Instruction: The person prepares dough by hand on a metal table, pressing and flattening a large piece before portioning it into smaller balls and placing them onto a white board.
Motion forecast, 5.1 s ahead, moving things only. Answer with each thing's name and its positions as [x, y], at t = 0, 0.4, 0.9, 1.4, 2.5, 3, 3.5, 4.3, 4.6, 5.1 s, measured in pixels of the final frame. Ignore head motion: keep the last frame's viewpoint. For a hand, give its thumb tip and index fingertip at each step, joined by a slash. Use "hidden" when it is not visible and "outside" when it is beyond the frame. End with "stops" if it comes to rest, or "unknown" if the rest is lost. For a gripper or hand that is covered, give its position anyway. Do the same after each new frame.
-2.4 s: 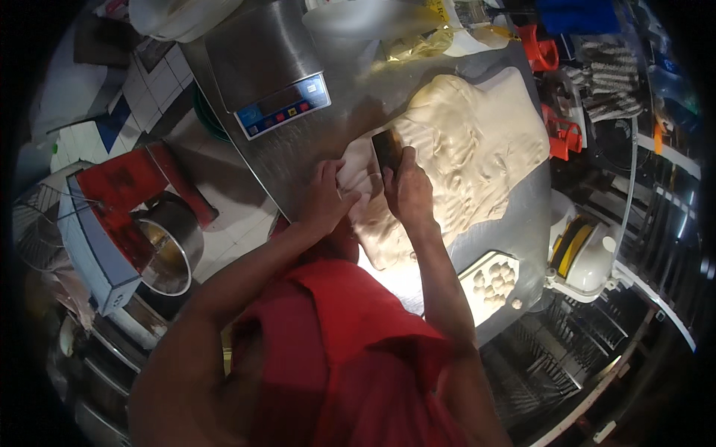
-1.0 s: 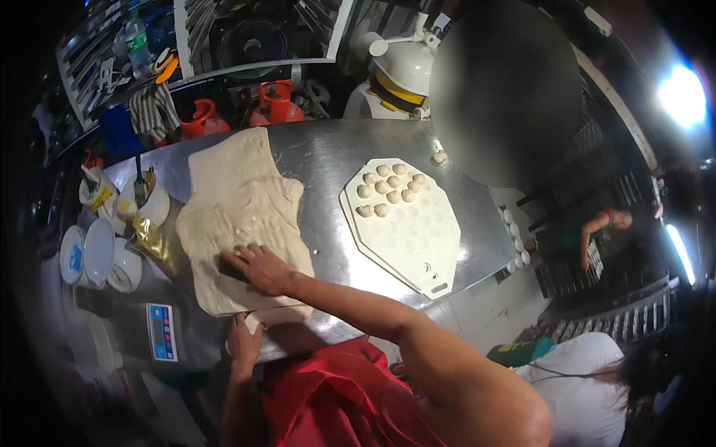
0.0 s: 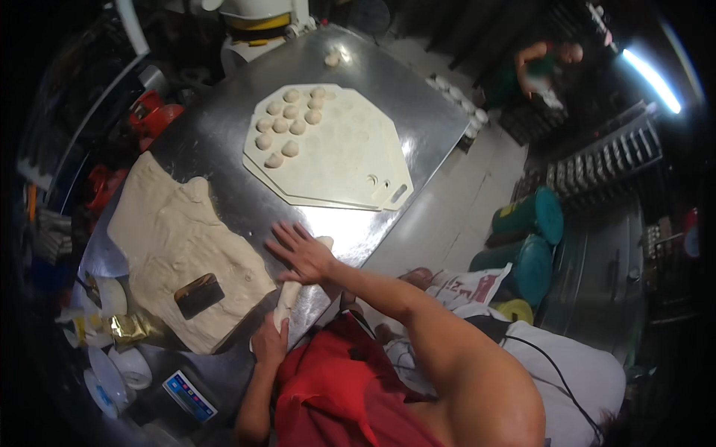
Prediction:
long strip of dough: [290, 293] [296, 291] [292, 277] [283, 228] [277, 252] [269, 245] [267, 253] [258, 186] stops
white octagonal board: [330, 146] [330, 146] [330, 146] [324, 140] [315, 147] stops
small dough ball: hidden hidden hidden hidden [317, 94] [296, 89] stops
small dough ball: [332, 59] [332, 59] [332, 59] [332, 59] [332, 59] [332, 59] [322, 59] [323, 91] stops
small dough ball: hidden hidden hidden hidden hidden hidden hidden [291, 162] [311, 145] [327, 110]
left hand: [286, 322]/[274, 319] [283, 321]/[270, 311] [297, 275]/[285, 264] [267, 237]/[282, 245] [254, 231]/[258, 240] [248, 235]/[258, 245] [255, 253]/[251, 257] [297, 166]/[295, 159] [315, 147]/[302, 137] [335, 117]/[325, 106]
right hand: [279, 274]/[270, 238] [317, 283]/[313, 252] [289, 248]/[284, 239] [363, 163]/[361, 167] [323, 102]/[317, 99] [298, 94]/[294, 89] [326, 63]/[323, 57] [324, 100]/[323, 93] stops

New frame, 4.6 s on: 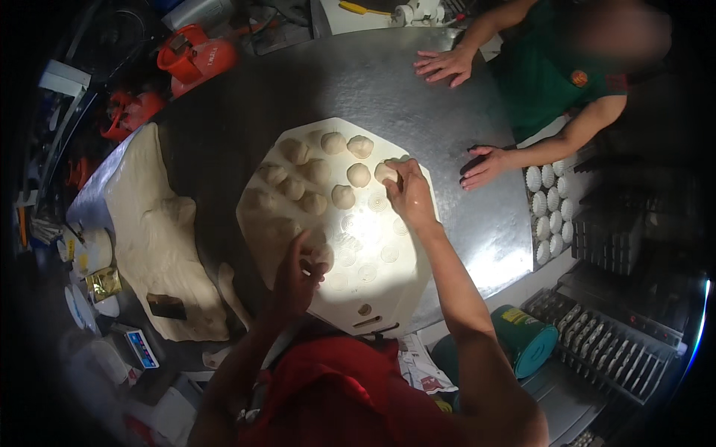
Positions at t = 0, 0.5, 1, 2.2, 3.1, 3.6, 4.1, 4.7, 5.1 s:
long strip of dough: [232, 295] [232, 295] [238, 310] [223, 380] [258, 339] [258, 377] [218, 407] [262, 317] [260, 321]
small dough ball: [319, 258] [379, 198] stops
small dough ball: hidden hidden hidden [279, 319] [322, 245] [324, 223] stops
small dough ball: hidden hidden hidden hidden hidden hidden [257, 340] [345, 232] [347, 226]
left hand: [323, 262]/[318, 235] [383, 213]/[379, 192] [236, 272]/[219, 260] [278, 326]/[276, 309] [270, 301]/[272, 277] [262, 309]/[266, 301] [255, 340]/[258, 330] [270, 297]/[270, 283] [258, 293]/[257, 274]
right hand: [389, 182]/[390, 164] [391, 175]/[388, 160] [374, 207]/[377, 193] [265, 316]/[273, 315] [318, 255]/[324, 241] [269, 322]/[264, 309] [242, 342]/[263, 330] [337, 241]/[346, 224] [537, 263]/[485, 263]

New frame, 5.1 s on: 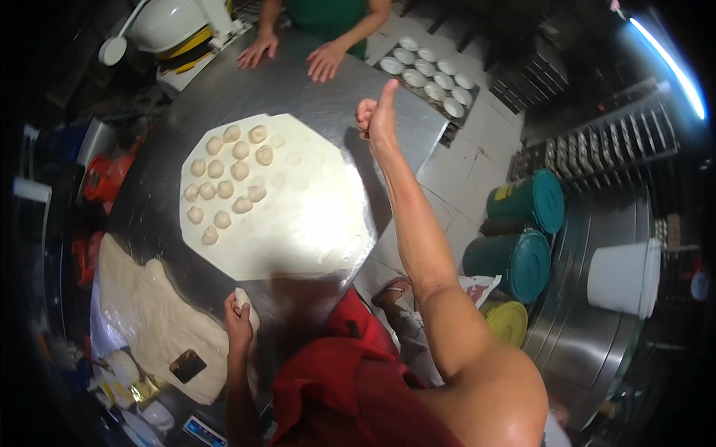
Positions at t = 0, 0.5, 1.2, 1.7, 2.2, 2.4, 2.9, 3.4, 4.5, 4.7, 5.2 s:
long strip of dough: [248, 315] [244, 359] [245, 387] [224, 380] [253, 359] [273, 331] [278, 329] [304, 376] [278, 325] [271, 315] [269, 287]
small dough ball: hidden hidden hidden hidden hidden hidden hidden hidden [285, 310] [288, 215] [271, 207]
left hand: [247, 305]/[236, 290] [248, 323]/[229, 296] [254, 344]/[239, 319] [196, 370]/[186, 349] [233, 316]/[234, 297] [276, 292]/[274, 270] [285, 284]/[286, 271] [304, 350]/[297, 316] [271, 286]/[270, 276] [263, 287]/[255, 262] [267, 274]/[260, 262]
right hand: [394, 87]/[359, 124] [243, 330]/[233, 305] [338, 253]/[341, 237] [247, 386]/[243, 375] [295, 288]/[280, 233] [304, 259]/[308, 233] [557, 339]/[574, 343] [336, 349]/[334, 324] [285, 299]/[282, 284] [296, 212]/[296, 198] [264, 186]/[256, 182]

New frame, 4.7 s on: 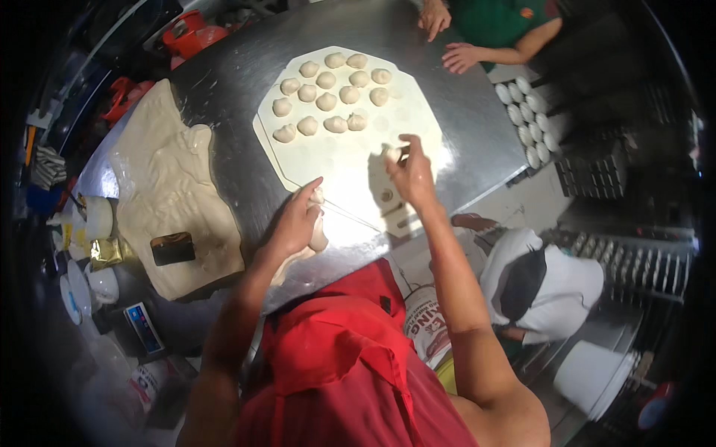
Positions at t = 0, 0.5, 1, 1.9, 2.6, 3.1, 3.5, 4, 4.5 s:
long strip of dough: [315, 237] [339, 187] [329, 196] [321, 196] [258, 278] [275, 238] [256, 306] [267, 257] [173, 305]
small dough ball: [394, 154] [381, 138] [368, 121] stops
small dough ball: hidden hidden [349, 173] [360, 141] [343, 154] stops
small dough ball: hidden hidden hidden hidden [292, 234] [319, 148] stops
small dough ball: hidden hidden hidden hidden hidden hidden hidden [288, 188] [300, 159]
left hand: [315, 208]/[320, 181] [326, 198]/[323, 184] [332, 210]/[336, 203] [322, 207]/[317, 178] [316, 217]/[313, 205] [285, 222]/[275, 194] [292, 234]/[295, 228] [288, 219]/[290, 211] [198, 193]/[195, 179]
right hand: [390, 159]/[396, 148] [367, 121]/[362, 113] [343, 185]/[348, 179] [358, 155]/[363, 141] [295, 224]/[301, 220] [309, 169]/[315, 152] [276, 223]/[297, 207] [281, 202]/[282, 191] [307, 167]/[316, 139]

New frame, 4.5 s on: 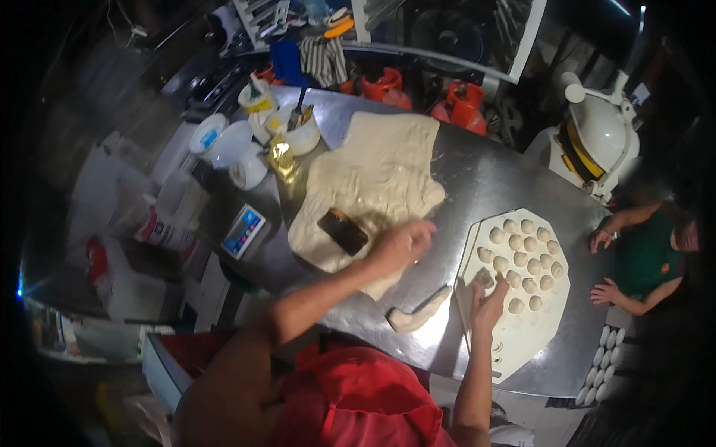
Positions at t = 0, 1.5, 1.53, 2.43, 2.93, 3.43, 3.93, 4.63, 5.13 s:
long strip of dough: [418, 314] [418, 314] [418, 314] [418, 314] [433, 301] [429, 306] [421, 330] [439, 317] [422, 318]
small golden piece of bread: hidden [378, 292] [377, 297] [417, 258] stops
small dough ball: hidden hidden hidden hidden hidden hidden [441, 337] [561, 283] [561, 282]
left hand: [421, 235]/[425, 224] [369, 295]/[373, 279] [370, 298]/[374, 283] [418, 266]/[425, 253] [429, 304]/[423, 298] [416, 316]/[417, 318] [424, 331]/[423, 329] [445, 306]/[456, 294] [396, 153]/[389, 144]
right hand: [478, 286]/[499, 275] [378, 307]/[385, 281] [379, 312]/[384, 288] [443, 361]/[450, 326] [515, 330]/[515, 336] [445, 295]/[447, 295] [433, 321]/[442, 334] [556, 282]/[562, 282] [432, 304]/[433, 303]

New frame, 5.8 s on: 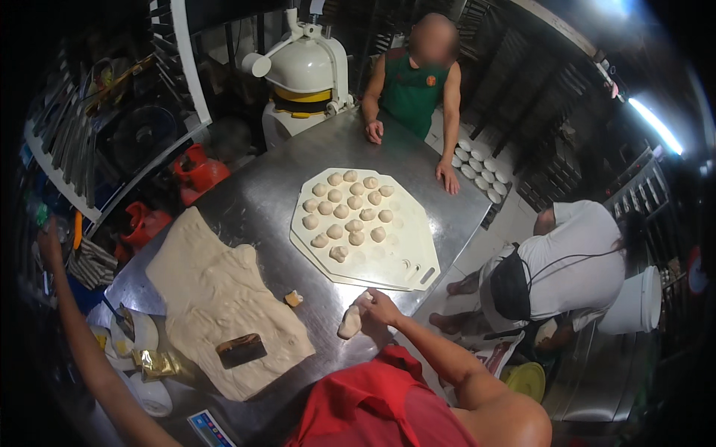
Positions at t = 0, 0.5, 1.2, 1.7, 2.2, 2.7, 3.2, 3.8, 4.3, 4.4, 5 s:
long strip of dough: [354, 316] [351, 313] [351, 313] [351, 313] [351, 313] [351, 313] [352, 311] [370, 309] [347, 331] [346, 333] [352, 326]
clear plastic bottle with green label: [44, 219] [177, 183] [352, 114] [32, 254] [32, 237] hidden hidden hidden hidden hidden hidden
small dough ball: hidden hidden hidden hidden hidden hidden hidden [375, 296] [351, 255] [352, 256] [354, 251]
left hand: [53, 220]/[45, 238] [149, 205]/[155, 215] [344, 154]/[313, 140] [47, 245]/[43, 246] [45, 238]/[37, 247] [347, 397]/[344, 382] [358, 313]/[349, 301] [374, 314]/[365, 314] [343, 323]/[334, 304] [345, 324]/[333, 306] [354, 317]/[347, 307]
right hand: [359, 300]/[363, 300] [424, 247]/[423, 251] [381, 214]/[371, 191] [349, 356]/[351, 357] [339, 366]/[351, 367] [377, 287]/[375, 281] [359, 303]/[355, 294] [361, 298]/[371, 301] [355, 261]/[352, 248] [356, 263]/[355, 247] [361, 248]/[362, 242]

